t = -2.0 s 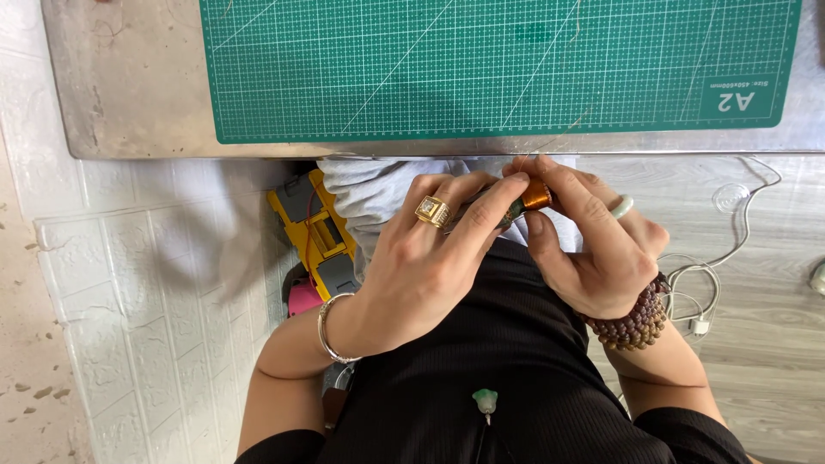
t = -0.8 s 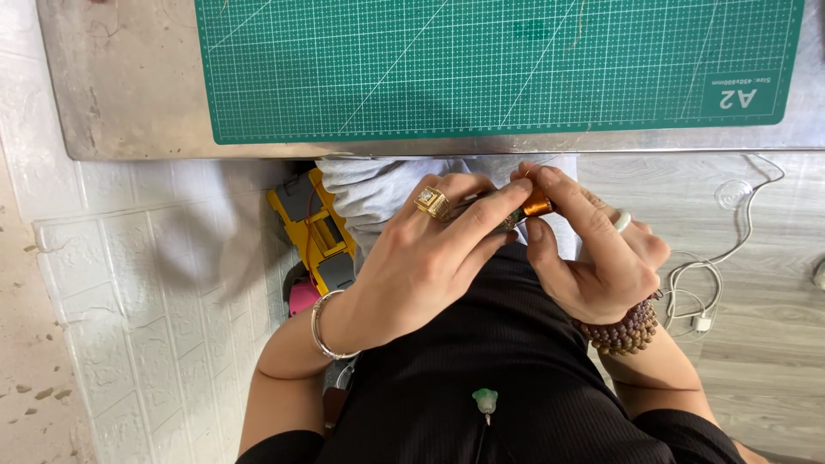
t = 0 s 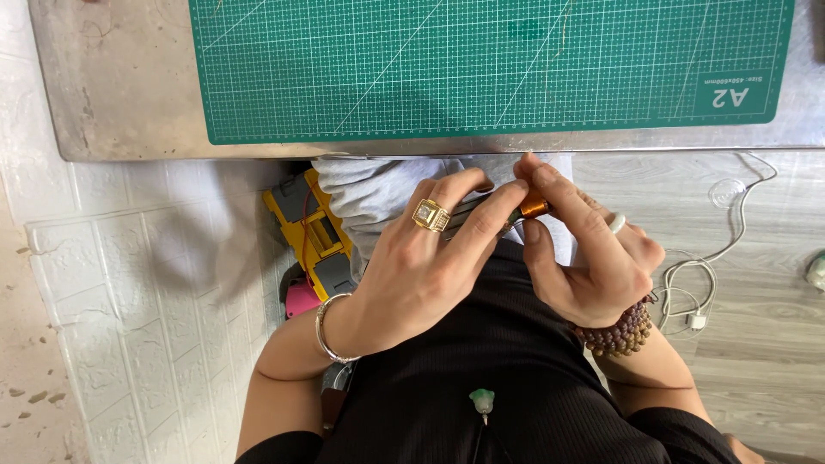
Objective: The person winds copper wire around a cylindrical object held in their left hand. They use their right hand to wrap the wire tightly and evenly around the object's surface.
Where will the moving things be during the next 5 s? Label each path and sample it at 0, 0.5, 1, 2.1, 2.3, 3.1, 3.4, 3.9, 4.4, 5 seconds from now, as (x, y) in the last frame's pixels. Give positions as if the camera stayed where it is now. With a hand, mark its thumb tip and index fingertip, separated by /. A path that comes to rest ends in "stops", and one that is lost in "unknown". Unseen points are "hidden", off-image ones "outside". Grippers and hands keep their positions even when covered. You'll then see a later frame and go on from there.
cylindrical rotor with copper coil: (522, 211) (528, 212) (535, 216) (533, 201) (531, 202) (538, 217) (530, 211) (532, 214) (525, 221) (547, 208)
thin copper wire strand: (552, 80) (548, 80) (553, 82) (573, 46) (576, 40) (563, 32) (561, 35) (559, 40) (557, 44) hidden
left hand: (496, 208)/(518, 184) (497, 207)/(520, 184) (503, 216)/(535, 199) (507, 197)/(532, 178) (501, 196)/(531, 179) (520, 214)/(534, 195) (501, 210)/(527, 190) (509, 205)/(537, 184) (517, 217)/(531, 174) (536, 230)/(557, 195)
right hand: (540, 208)/(545, 167) (542, 209)/(552, 173) (548, 216)/(559, 178) (539, 198)/(547, 174) (540, 204)/(545, 173) (543, 219)/(584, 175) (536, 221)/(559, 183) (539, 218)/(562, 193) (532, 219)/(561, 193) (551, 223)/(584, 193)

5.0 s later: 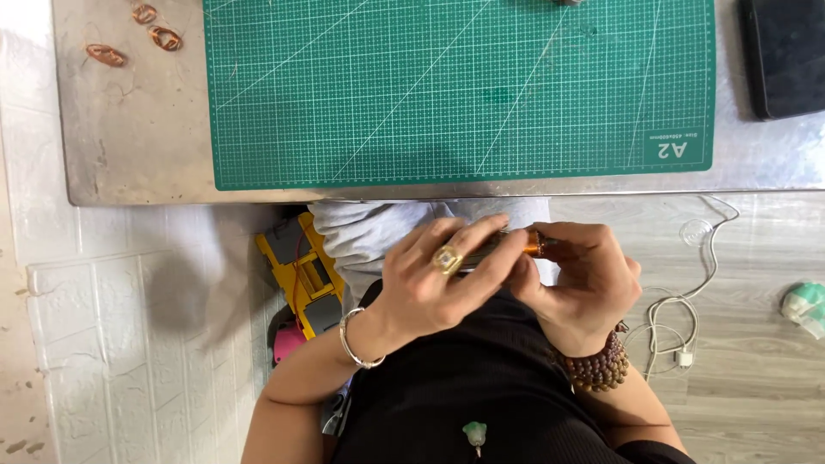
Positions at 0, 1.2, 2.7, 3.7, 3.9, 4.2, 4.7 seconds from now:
cylindrical rotor with copper coil: (518, 246) (518, 293) (460, 222) (451, 190) (458, 193) (463, 192) (473, 189)
thin copper wire strand: hidden (519, 142) (563, 78) (546, 91) (538, 94) (544, 103) (564, 101)
left hand: (509, 264)/(524, 235) (528, 304)/(520, 277) (482, 243)/(478, 206) (439, 169)/(459, 164) (446, 173)/(461, 169) (455, 176)/(466, 171) (468, 180)/(489, 163)
right hand: (524, 260)/(550, 233) (521, 250)/(515, 246) (512, 228)/(518, 186) (474, 181)/(481, 156) (471, 199)/(485, 156) (481, 187)/(488, 156) (488, 188)/(499, 154)

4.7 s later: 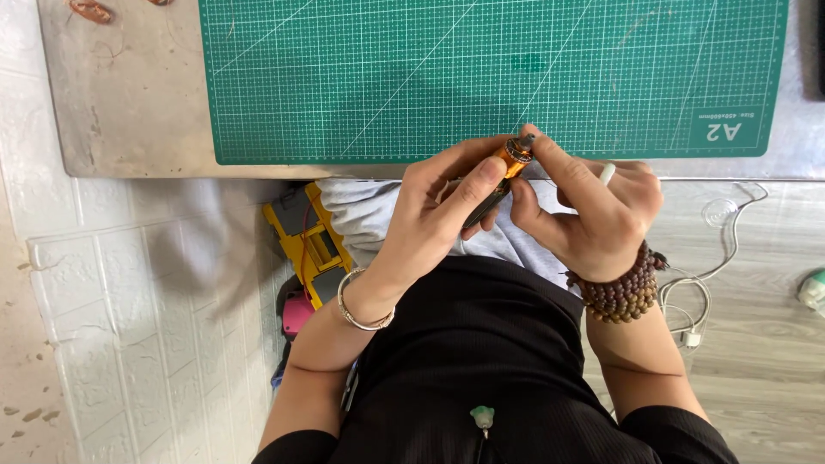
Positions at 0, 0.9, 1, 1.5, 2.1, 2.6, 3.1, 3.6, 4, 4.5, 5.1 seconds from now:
cylindrical rotor with copper coil: (503, 174) (502, 179) (504, 181) (491, 167) (492, 185) (513, 222) (522, 238) (512, 247) (462, 281) (431, 185) (418, 105)
thin copper wire strand: (624, 71) (614, 82) (611, 85) (587, 102) (592, 93) (587, 89) (573, 94) (563, 81) outside hidden hidden
left hand: (500, 166)/(523, 143) (495, 175)/(517, 146) (500, 181)/(520, 151) (487, 160)/(503, 141) (494, 206)/(504, 165) (521, 238)/(516, 195) (531, 246)/(516, 221) (523, 262)/(510, 230) (489, 291)/(474, 252) (450, 195)/(426, 162) (437, 118)/(423, 77)
right hand: (519, 172)/(535, 133) (521, 181)/(540, 141) (519, 184)/(541, 145) (535, 180)/(536, 182) (506, 195)/(513, 200) (526, 191)/(525, 183) (522, 195)/(530, 194) (529, 160)/(536, 160) (549, 113)/(553, 115) unknown

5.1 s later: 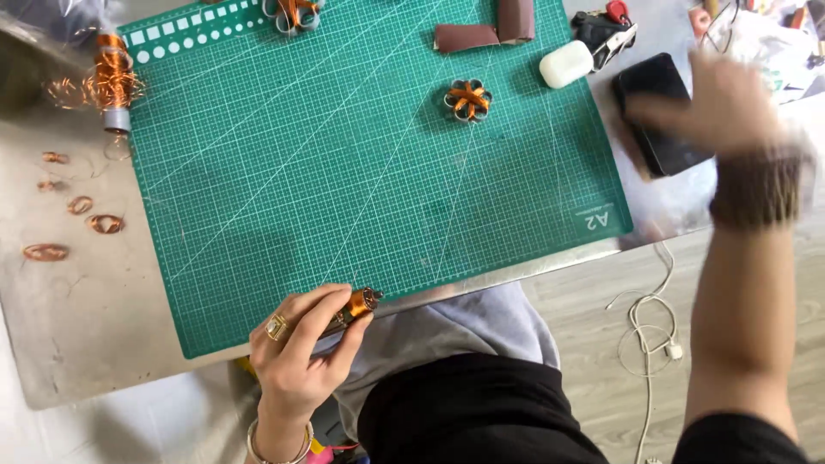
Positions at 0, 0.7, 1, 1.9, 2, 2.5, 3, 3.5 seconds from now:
cylindrical rotor with copper coil: (348, 311) (362, 274) (362, 267) (371, 211) (374, 205) (382, 216) (396, 224) (405, 233)
black smartphone: (661, 113) (632, 82) (629, 85) (614, 121) stops
left hand: (367, 312)/(346, 292) (378, 274)/(361, 257) (380, 269)/(361, 251) (372, 205)/(369, 203) (381, 203)/(371, 199) (375, 215)/(373, 203) (396, 235)/(383, 202) (407, 241)/(392, 208)
right hand: (629, 134)/(688, 99) (595, 118)/(693, 60) (588, 122)/(688, 65) unknown

